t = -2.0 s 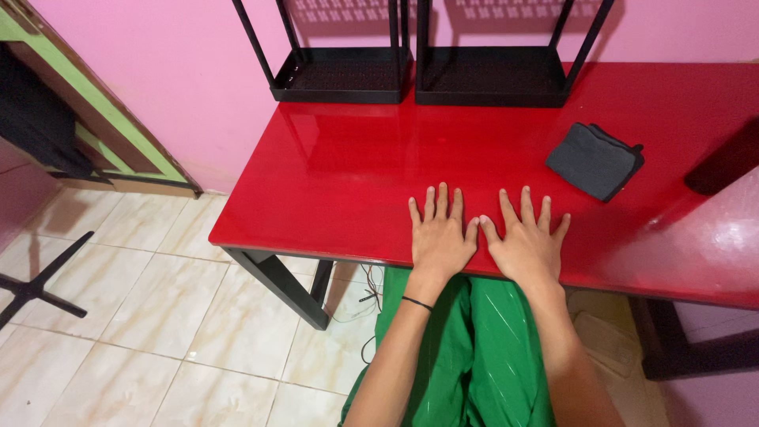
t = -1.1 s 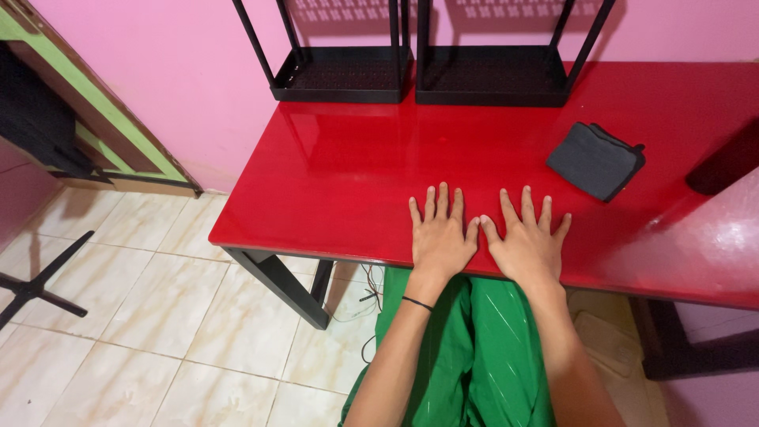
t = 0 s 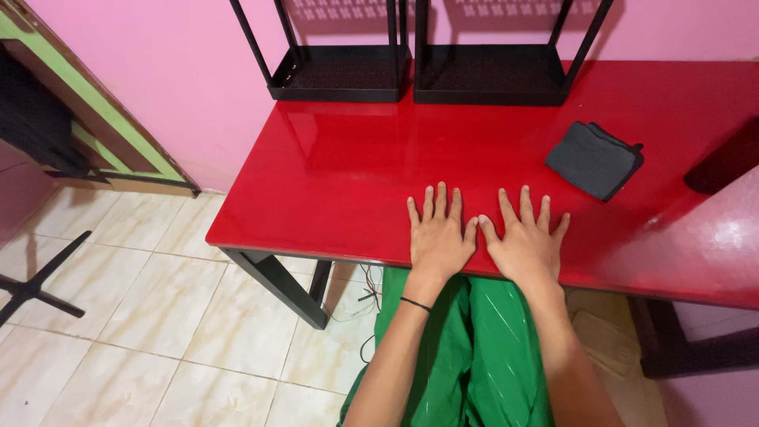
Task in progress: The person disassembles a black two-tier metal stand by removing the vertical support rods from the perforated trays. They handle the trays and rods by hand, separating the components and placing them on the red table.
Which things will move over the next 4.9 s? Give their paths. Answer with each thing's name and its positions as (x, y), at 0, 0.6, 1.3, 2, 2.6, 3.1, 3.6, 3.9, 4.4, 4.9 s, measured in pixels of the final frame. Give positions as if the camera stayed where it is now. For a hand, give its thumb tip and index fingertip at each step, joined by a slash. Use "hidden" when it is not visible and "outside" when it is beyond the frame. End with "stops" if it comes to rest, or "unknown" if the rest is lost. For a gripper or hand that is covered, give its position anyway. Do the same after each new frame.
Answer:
black two-tier rack: (495, 34) (495, 34) (495, 34) (495, 34) (495, 34) (495, 34) (495, 34) (495, 34) outside (530, 9)
dark grey folded cloth: (593, 160) (593, 160) (593, 160) (593, 160) (597, 152) (660, 131) (662, 145) stops
left hand: (474, 220)/(453, 188) (474, 220)/(453, 188) (473, 220)/(452, 189) (473, 221)/(451, 190) (534, 192)/(533, 171) (559, 137)/(553, 110) (529, 137)/(509, 115) (520, 117)/(501, 81) (514, 116)/(498, 93) (499, 125)/(496, 112)
right hand: (481, 221)/(506, 190) (481, 221)/(507, 189) (481, 221)/(507, 190) (479, 224)/(505, 192) (539, 191)/(542, 170) (603, 154)/(627, 134) (596, 146)/(602, 149) (595, 144)/(598, 142) stops

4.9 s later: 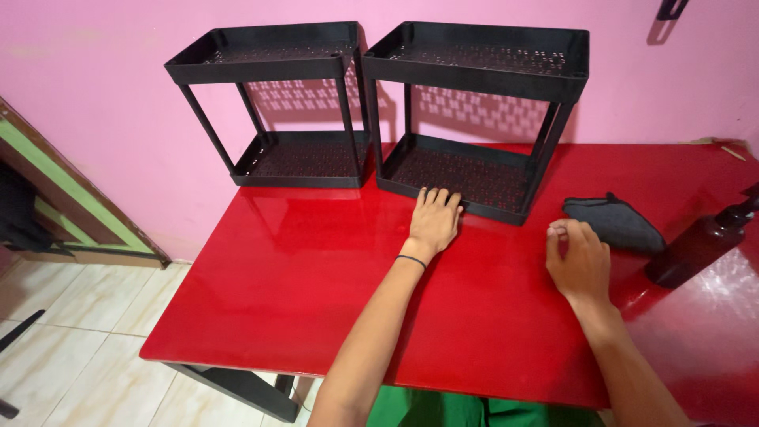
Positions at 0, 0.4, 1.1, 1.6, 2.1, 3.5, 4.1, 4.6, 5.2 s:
black two-tier rack: (470, 123) (471, 125) (487, 147) (477, 182) (461, 195) stops
left hand: (460, 210)/(457, 197) (452, 209)/(458, 198) (472, 236)/(474, 232) (470, 282)/(469, 279) (495, 325)/(506, 291) (577, 201)/(563, 162) (579, 198)/(562, 164) (578, 203)/(560, 167) (589, 198)/(559, 167)
right hand: (552, 230)/(555, 229) (555, 227)/(556, 225) (564, 228)/(567, 226) (590, 242)/(593, 217) (600, 219)/(584, 211) (607, 194)/(576, 188) (607, 188)/(575, 205) (610, 192)/(584, 185) (606, 192)/(582, 190)

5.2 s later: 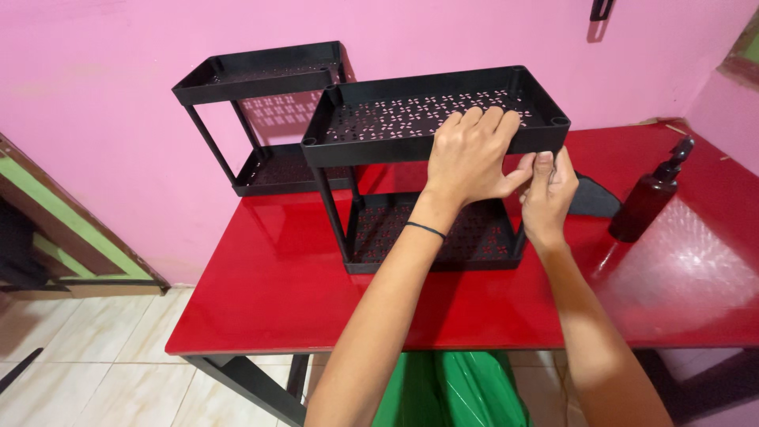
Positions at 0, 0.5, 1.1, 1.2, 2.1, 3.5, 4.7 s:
left hand: (532, 154)/(506, 131) (529, 152)/(513, 120) (522, 142)/(553, 114) (524, 146)/(554, 116) (536, 154)/(567, 100) (528, 148)/(556, 115) (535, 147)/(557, 112)

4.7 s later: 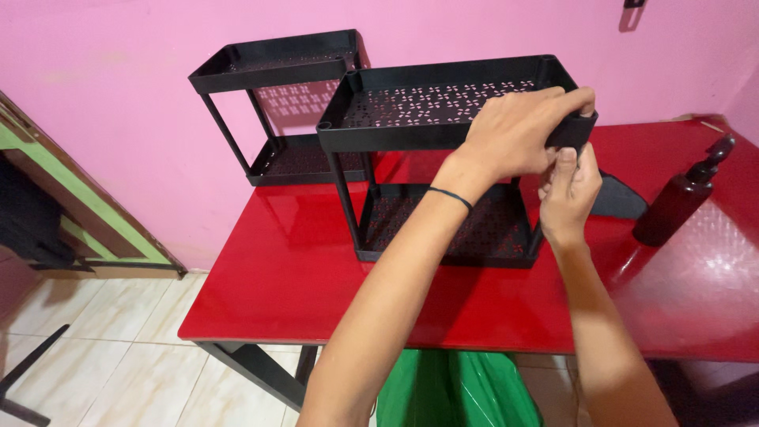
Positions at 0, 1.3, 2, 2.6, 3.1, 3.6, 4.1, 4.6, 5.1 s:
left hand: (558, 143)/(585, 105) (541, 150)/(594, 71) (534, 132)/(538, 117) (540, 146)/(552, 115) (547, 146)/(556, 106) (536, 133)/(559, 104) (541, 135)/(560, 104) (536, 135)/(566, 95) (538, 135)/(570, 68)
right hand: (571, 146)/(556, 152) (602, 140)/(556, 164) (567, 145)/(562, 150) stops

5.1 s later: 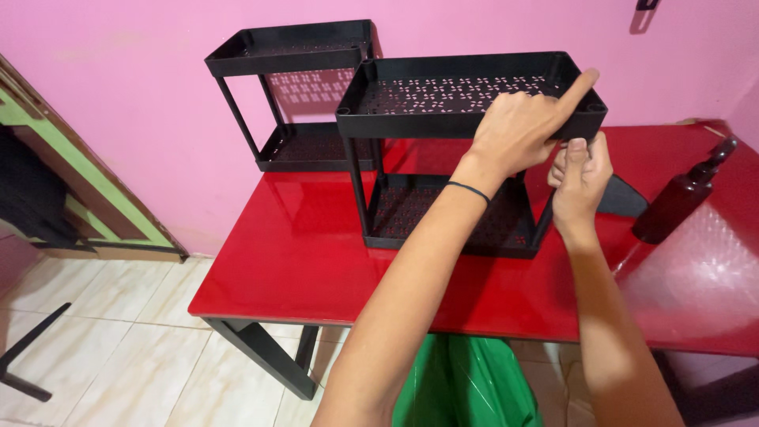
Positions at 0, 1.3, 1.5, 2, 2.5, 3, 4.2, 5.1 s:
left hand: (551, 130)/(587, 65) (554, 124)/(596, 80) (554, 130)/(607, 94) (580, 128)/(609, 94) (573, 133)/(607, 91) (571, 136)/(607, 95) (595, 122)/(595, 110) (593, 120)/(594, 110)

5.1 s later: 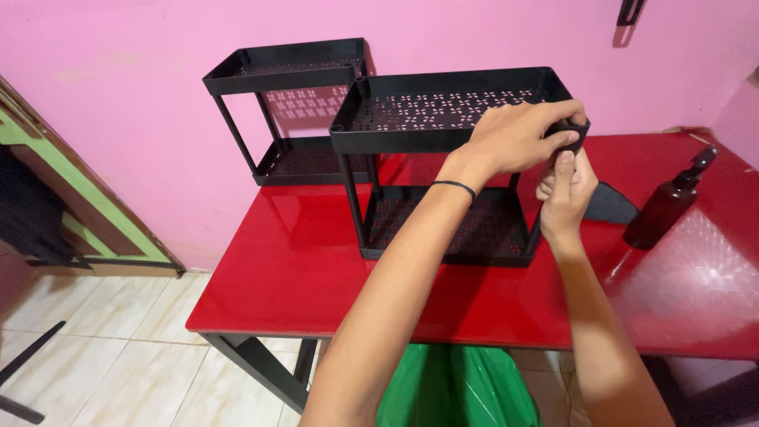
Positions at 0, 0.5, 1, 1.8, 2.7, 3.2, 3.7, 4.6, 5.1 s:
left hand: (575, 135)/(576, 126) (578, 131)/(575, 124) (578, 132)/(566, 130) (577, 124)/(576, 115) (569, 148)/(567, 115) (573, 146)/(571, 112) (575, 149)/(572, 115) (439, 139)/(423, 107) (351, 185)/(354, 181)
right hand: (570, 152)/(550, 152) (571, 150)/(551, 150) (568, 155)/(546, 167) (577, 153)/(562, 182) (575, 154)/(556, 173) stops

